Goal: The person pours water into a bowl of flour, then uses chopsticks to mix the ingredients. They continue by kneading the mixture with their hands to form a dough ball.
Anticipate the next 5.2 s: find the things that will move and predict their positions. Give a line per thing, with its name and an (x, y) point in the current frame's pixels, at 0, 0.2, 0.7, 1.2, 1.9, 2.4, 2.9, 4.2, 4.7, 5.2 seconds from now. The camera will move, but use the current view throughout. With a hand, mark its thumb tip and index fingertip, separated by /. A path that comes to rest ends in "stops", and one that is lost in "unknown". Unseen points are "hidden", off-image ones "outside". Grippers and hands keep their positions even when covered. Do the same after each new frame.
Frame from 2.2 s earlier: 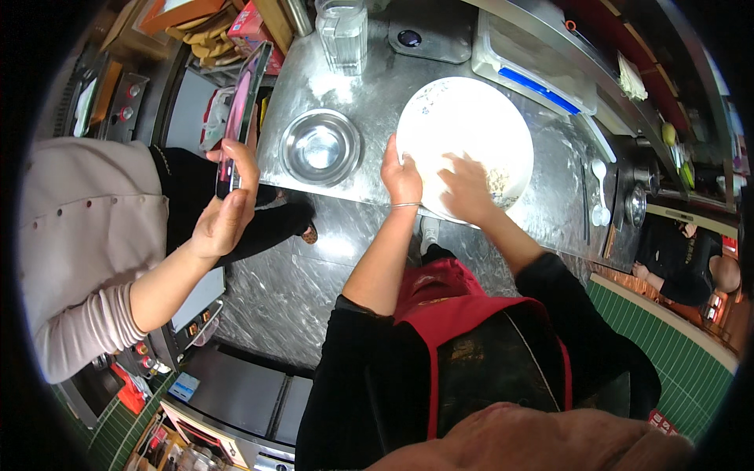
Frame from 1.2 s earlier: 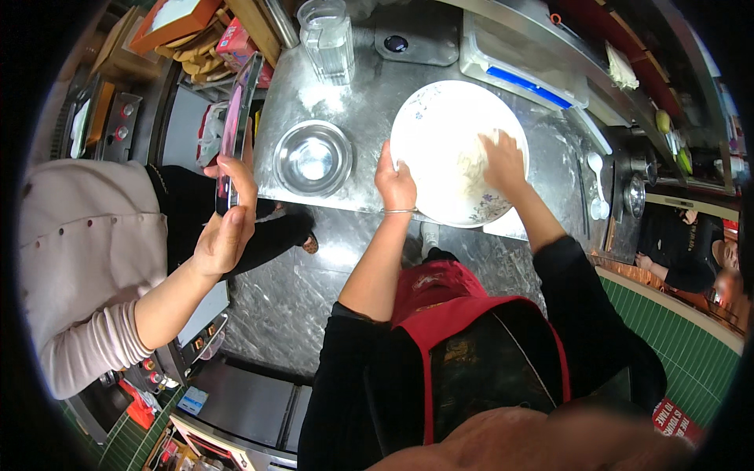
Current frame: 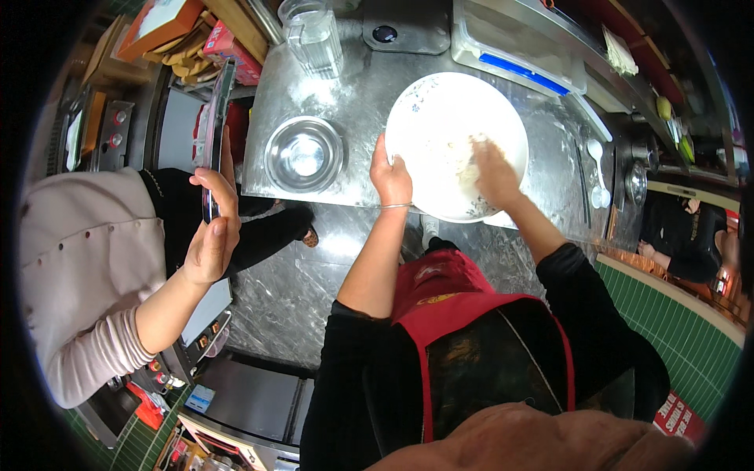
shaggy lump of dough: (467, 166) (465, 164) (443, 172) (470, 173) (449, 159) (461, 176) (473, 171) (473, 174) (460, 180) (439, 152)
right hand: (469, 170)/(467, 141) (438, 149)/(442, 118) (433, 182)/(424, 162) (471, 183)/(464, 165) (428, 167)/(425, 128) (469, 171)/(461, 149) (481, 161)/(474, 133) (485, 169)/(475, 145) (469, 184)/(457, 165) (401, 162)/(398, 160)

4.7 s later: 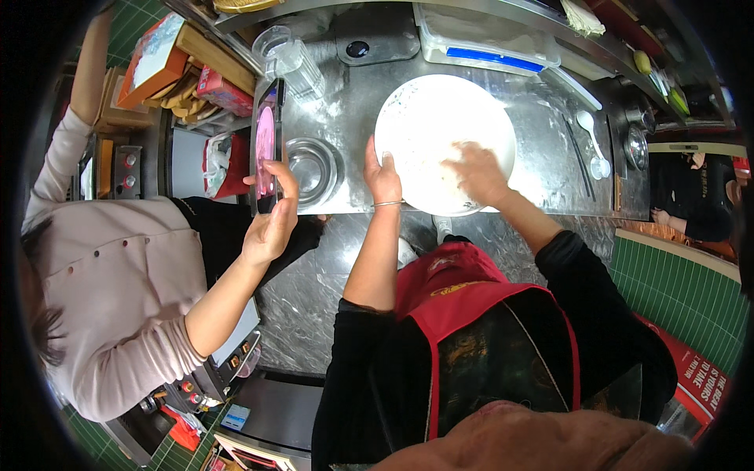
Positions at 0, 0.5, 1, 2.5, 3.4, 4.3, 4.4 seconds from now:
shaggy lump of dough: (454, 174) (428, 150) (447, 173) (434, 168) (464, 143) (464, 148) (461, 149)
right hand: (464, 177)/(449, 160) (394, 166)/(391, 165) (453, 189)/(448, 168) (451, 179)/(438, 168) (466, 142)/(459, 125) (468, 133)/(461, 120) (459, 124)/(454, 111)

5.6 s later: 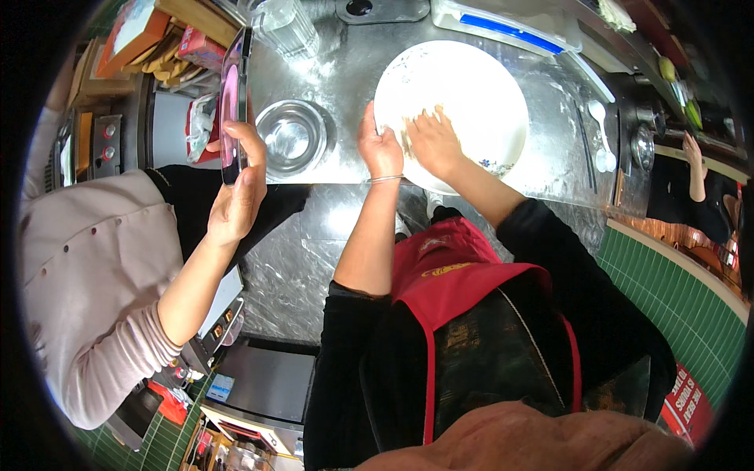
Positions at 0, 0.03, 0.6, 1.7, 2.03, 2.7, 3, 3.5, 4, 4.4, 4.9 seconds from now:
shaggy lump of dough: (424, 134) (426, 138) (468, 133) stops
left hand: (386, 126)/(372, 102) (386, 126)/(372, 102) (386, 127)/(373, 103) (384, 128)/(370, 106) (383, 129)/(366, 101) (503, 14)/(491, 13) (488, 12)/(483, 12) (449, 83)/(435, 51) (435, 138)/(422, 102) (451, 37)/(425, 14) (471, 8)/(465, 20)
right hand: (418, 135)/(414, 120) (421, 146)/(416, 127) (443, 89)/(461, 68) (461, 94)/(460, 103) (464, 102)/(475, 109) (464, 139)/(460, 130) (467, 142)/(470, 141) (476, 131)/(464, 121) (562, 25)/(566, 19) (590, 3)/(583, 1) (603, 14)/(587, 5)

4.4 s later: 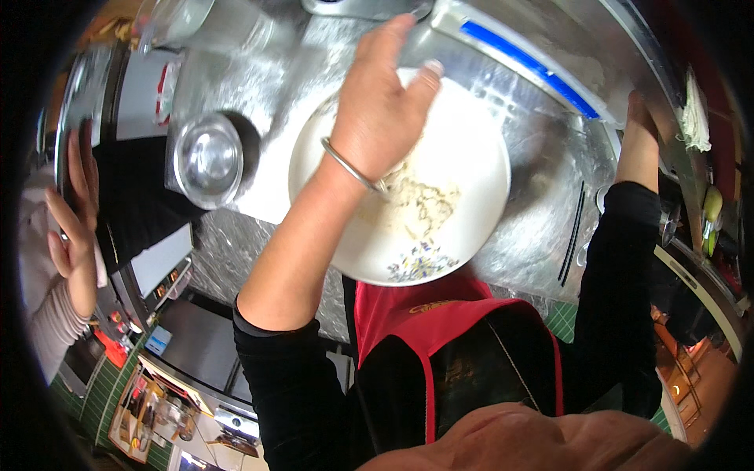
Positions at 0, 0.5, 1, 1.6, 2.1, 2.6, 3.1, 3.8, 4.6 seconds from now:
shaggy lump of dough: (412, 203) (412, 203) (412, 203) (412, 203) (415, 168) (438, 205) (443, 152) (439, 149) (387, 179)
clear plastic container with blue clip: (530, 59) (534, 55) (539, 63) (549, 41) stops
clear plastic lid with blue seal: hidden hidden (528, 48) (547, 34) (563, 29) stops
left hand: (436, 67)/(410, 19) (499, 24)/(486, 36) (504, 46)/(487, 33) (509, 31)/(500, 23) (320, 163)/(317, 140) (336, 152)/(331, 128) (330, 155)/(323, 132) stops
right hand: (659, 75)/(650, 67) (669, 95)/(654, 76) (650, 107)/(644, 94) (635, 91)/(639, 87) (387, 145)/(402, 113) (430, 204)/(439, 164) (417, 132)/(437, 115) (419, 121)/(428, 103) (376, 185)/(376, 148)

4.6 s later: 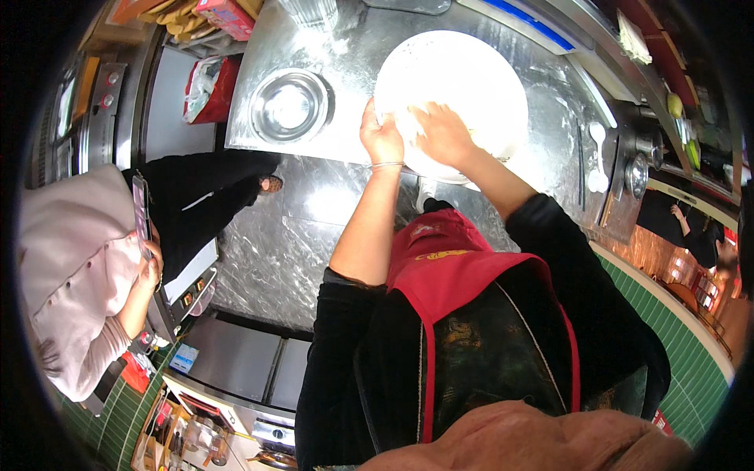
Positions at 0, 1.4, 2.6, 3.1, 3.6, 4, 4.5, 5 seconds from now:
shaggy lump of dough: (434, 126) (466, 126) (428, 124) (427, 115) (489, 95) (452, 101) (432, 84) (461, 126)
right hand: (423, 135)/(419, 107) (439, 150)/(428, 143) (408, 122)/(411, 120) (402, 123)/(409, 126) (477, 89)/(477, 77) (432, 110)/(432, 94) (413, 81)/(426, 85) (443, 132)/(444, 118)

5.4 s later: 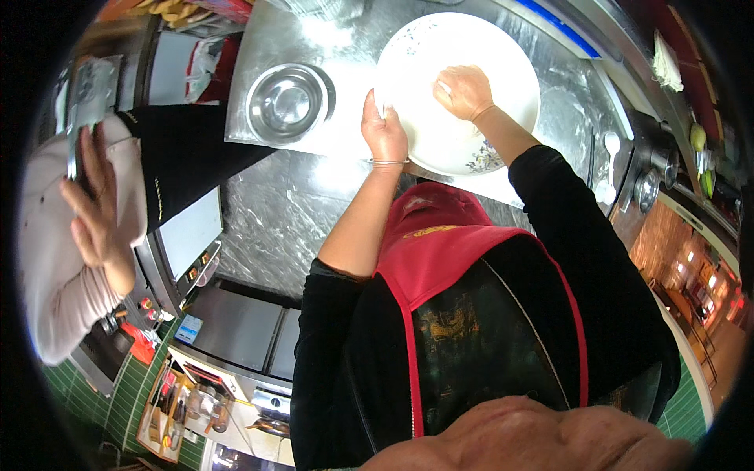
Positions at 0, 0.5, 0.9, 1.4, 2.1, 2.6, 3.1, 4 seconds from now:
large white floral bowl: (457, 94) (446, 94) (438, 95) (461, 89) (530, 131) (511, 101) (439, 69) (431, 75)
shaggy lump of dough: (456, 89) (560, 89) (542, 127) (550, 122) stops
left hand: (389, 107)/(377, 89) (376, 107)/(373, 98) (380, 120)/(381, 116) (423, 154)/(411, 121) (493, 169)/(519, 173) (455, 145)/(470, 110) (384, 118)/(389, 96) (384, 110)/(369, 90)
right hand: (434, 90)/(444, 88) (545, 54)/(531, 57) (556, 82)/(540, 96) (533, 45)/(504, 49) (577, 85)/(554, 75) (568, 48)/(539, 41) (460, 55)/(470, 25) (404, 140)/(395, 103)

